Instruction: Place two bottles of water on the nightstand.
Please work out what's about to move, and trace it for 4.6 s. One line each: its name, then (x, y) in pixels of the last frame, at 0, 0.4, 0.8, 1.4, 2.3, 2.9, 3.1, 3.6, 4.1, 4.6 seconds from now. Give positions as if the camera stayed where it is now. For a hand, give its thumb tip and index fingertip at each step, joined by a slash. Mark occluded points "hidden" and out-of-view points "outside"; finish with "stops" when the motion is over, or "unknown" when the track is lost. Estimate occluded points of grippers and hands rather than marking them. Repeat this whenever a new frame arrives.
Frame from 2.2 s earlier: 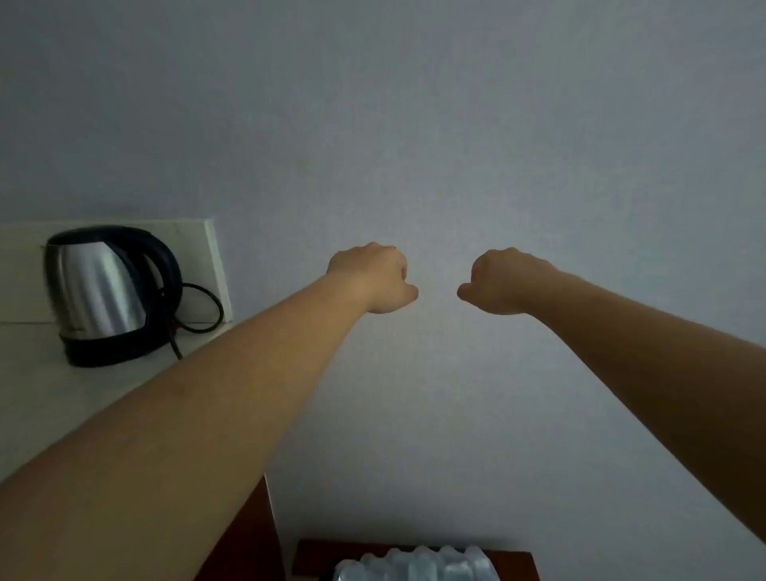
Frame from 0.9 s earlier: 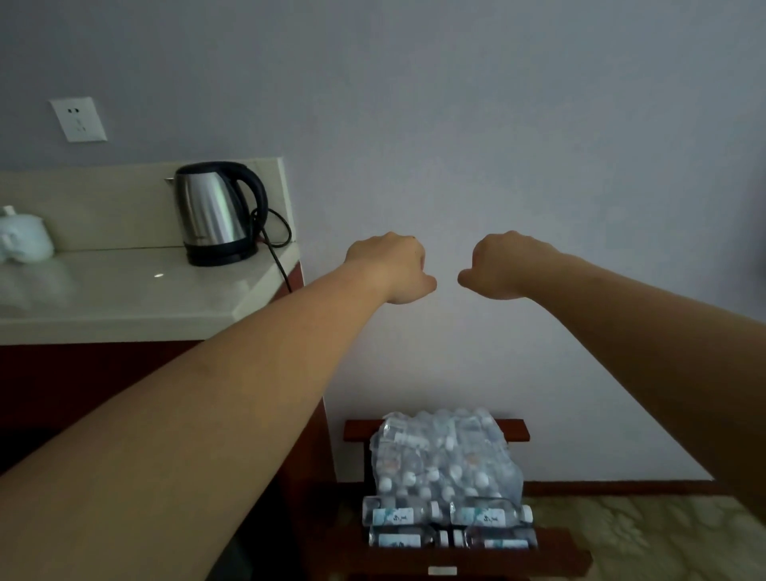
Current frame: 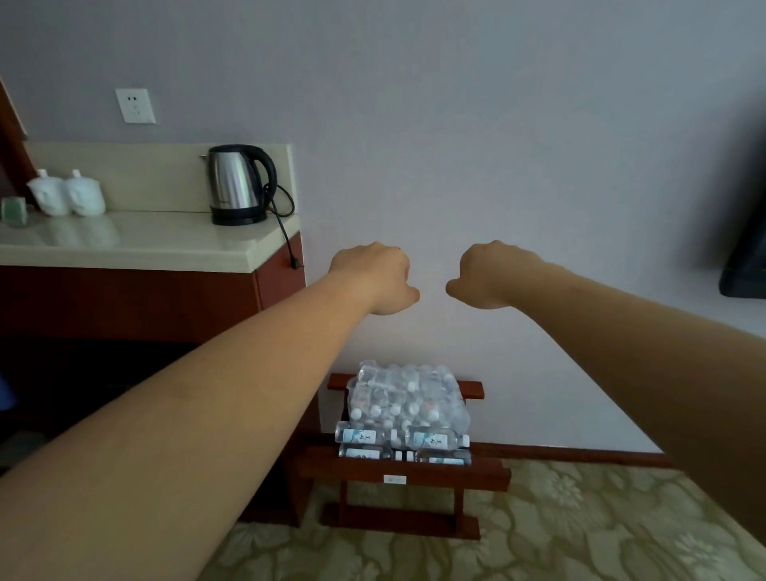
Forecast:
left hand: (411, 283)/(401, 275) (386, 311)/(378, 299) (315, 393)/(311, 373) (362, 507)/(351, 471) (376, 314)/(369, 308) (385, 320)/(380, 317) (402, 347)/(397, 344) (407, 413)/(405, 412) (376, 445)/(380, 422) (376, 446)/(378, 420)
right hand: (454, 279)/(466, 277) (436, 298)/(451, 295) (374, 378)/(399, 360) (440, 483)/(461, 447) (423, 319)/(440, 314) (421, 320)/(435, 317) (436, 345)/(448, 349) (438, 417)/(445, 423) (417, 446)/(419, 424) (421, 448)/(420, 426)

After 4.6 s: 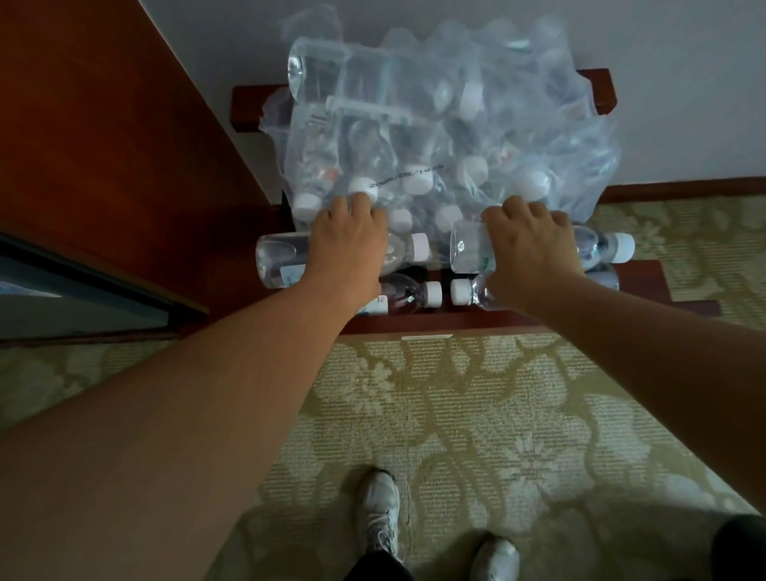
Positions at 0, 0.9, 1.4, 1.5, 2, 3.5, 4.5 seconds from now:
clear water bottle with white cap: (341, 256) (443, 292) (762, 307) outside hidden hidden hidden
clear water bottle with white cap: (539, 248) (614, 193) (728, 102) outside hidden hidden hidden
left hand: (375, 277)/(371, 214) (480, 236)/(410, 216) (657, 94)/(753, 115) (652, 86)/outside unknown
right hand: (491, 274)/(488, 218) (610, 166)/(713, 92) outside unknown

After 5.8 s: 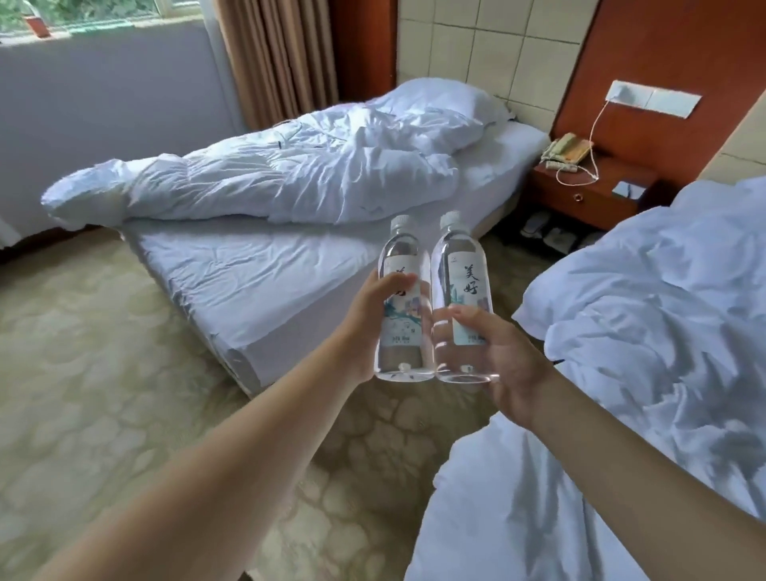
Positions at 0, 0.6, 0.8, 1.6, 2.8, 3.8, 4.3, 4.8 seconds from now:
clear water bottle with white cap: (405, 303) (450, 208) (473, 180) (536, 107) (628, 78) (648, 116) (630, 144) (620, 156)
clear water bottle with white cap: (461, 302) (487, 202) (510, 172) (561, 105) (648, 67) (663, 122) (646, 147) (633, 164)
left hand: (415, 284)/(419, 288) (457, 191)/(464, 210) (479, 164)/(486, 182) (548, 102)/(549, 119) (637, 71)/(634, 90) (655, 113)/(647, 115) (630, 145)/(634, 139) (622, 156)/(622, 149)
right hand: (447, 315)/(431, 314) (477, 203)/(464, 219) (501, 174)/(487, 190) (553, 110)/(547, 122) (646, 69)/(639, 82) (650, 125)/(652, 126) (632, 152)/(643, 148) (623, 166)/(634, 164)

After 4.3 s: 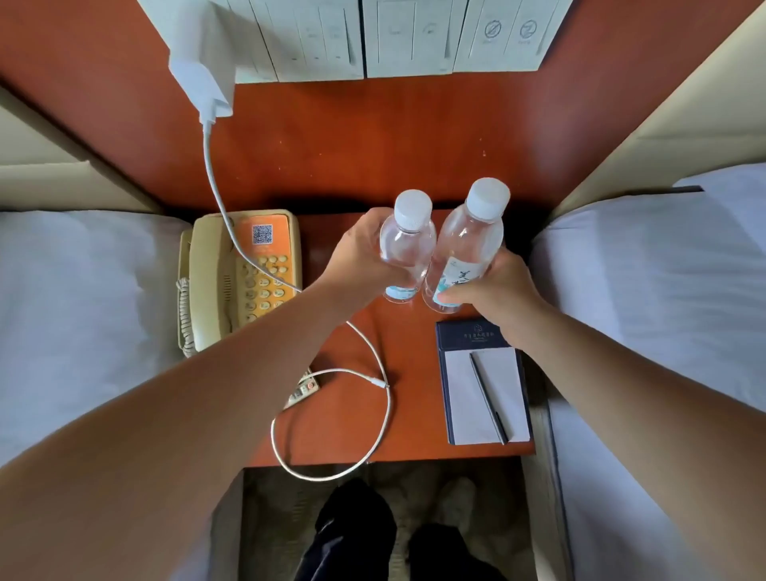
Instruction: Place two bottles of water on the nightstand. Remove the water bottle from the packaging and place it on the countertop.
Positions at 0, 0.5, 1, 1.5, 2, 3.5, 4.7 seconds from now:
clear water bottle with white cap: (406, 252) (388, 249) (379, 232) (380, 230) (380, 229) hidden hidden
clear water bottle with white cap: (464, 252) (435, 254) (425, 227) (426, 228) (426, 228) hidden hidden
left hand: (414, 286)/(407, 225) (399, 269)/(382, 224) (390, 250)/(373, 206) (390, 248)/(371, 203) (393, 260)/(358, 207) unknown
right hand: (432, 297)/(453, 254) (418, 285)/(437, 248) (411, 264)/(423, 223) (409, 262)/(428, 229) (409, 265)/(439, 226) unknown

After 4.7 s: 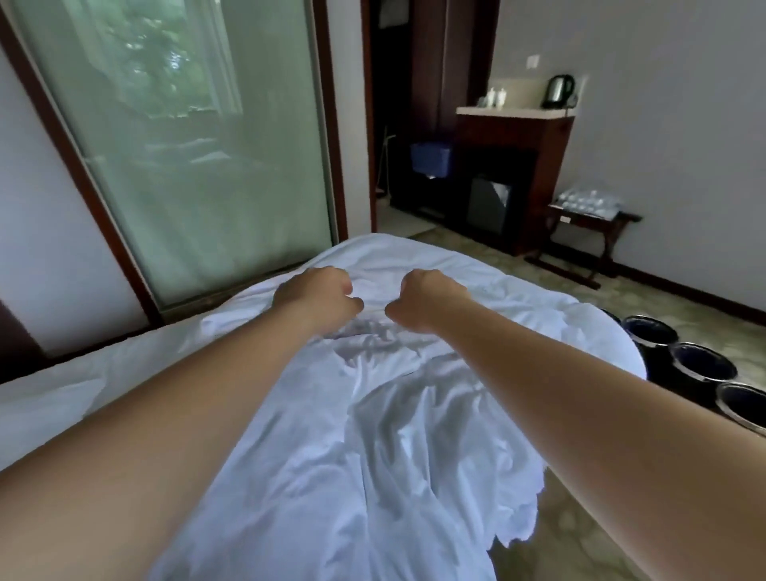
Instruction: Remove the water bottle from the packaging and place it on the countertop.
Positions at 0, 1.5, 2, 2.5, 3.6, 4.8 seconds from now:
left hand: (356, 298)/(351, 292) outside outside/(761, 174) (694, 158)/(684, 163) (586, 132)/(579, 135) (578, 127)/(575, 128)
right hand: (399, 303)/(406, 299) outside outside (716, 161)/(716, 163) (594, 141)/(599, 141) (590, 130)/(594, 132)

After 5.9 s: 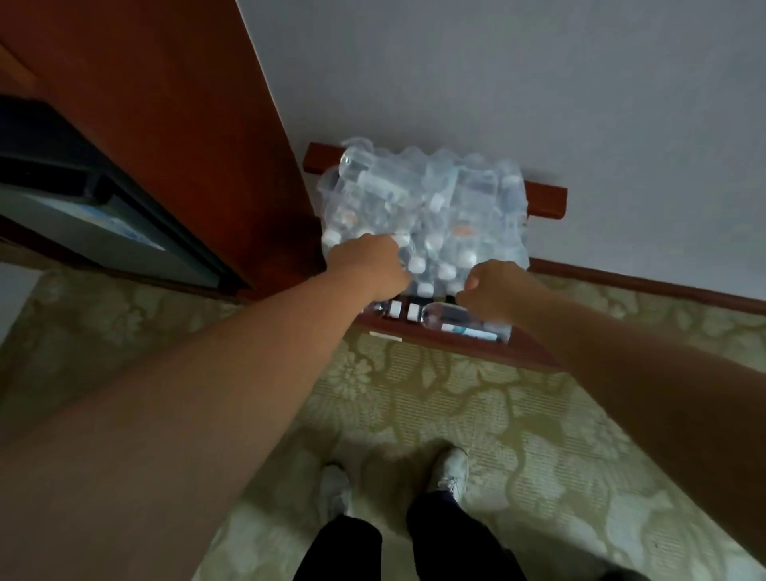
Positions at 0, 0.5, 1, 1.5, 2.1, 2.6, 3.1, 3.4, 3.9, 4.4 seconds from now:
clear water bottle with white cap: (369, 305) (352, 299) (350, 299) (358, 299) (350, 251) (306, 222) (301, 217) (191, 125) hidden hidden
clear water bottle with white cap: (463, 323) (462, 318) (460, 320) (464, 316) (431, 259) (372, 227) (380, 199) (322, 96) hidden hidden
left hand: (402, 270)/(395, 262) (367, 309)/(372, 289) (351, 300)/(369, 284) (352, 298)/(364, 284) (357, 263)/(347, 236) (317, 202)/(313, 200) (341, 208)/(329, 188) (249, 99)/(227, 80) unknown
right hand: (455, 293)/(467, 295) (456, 321)/(454, 309) (461, 325)/(460, 310) (464, 323)/(462, 302) (416, 270)/(439, 246) (362, 236)/(370, 220) (345, 201)/(359, 191) (266, 107)/(298, 82) unknown

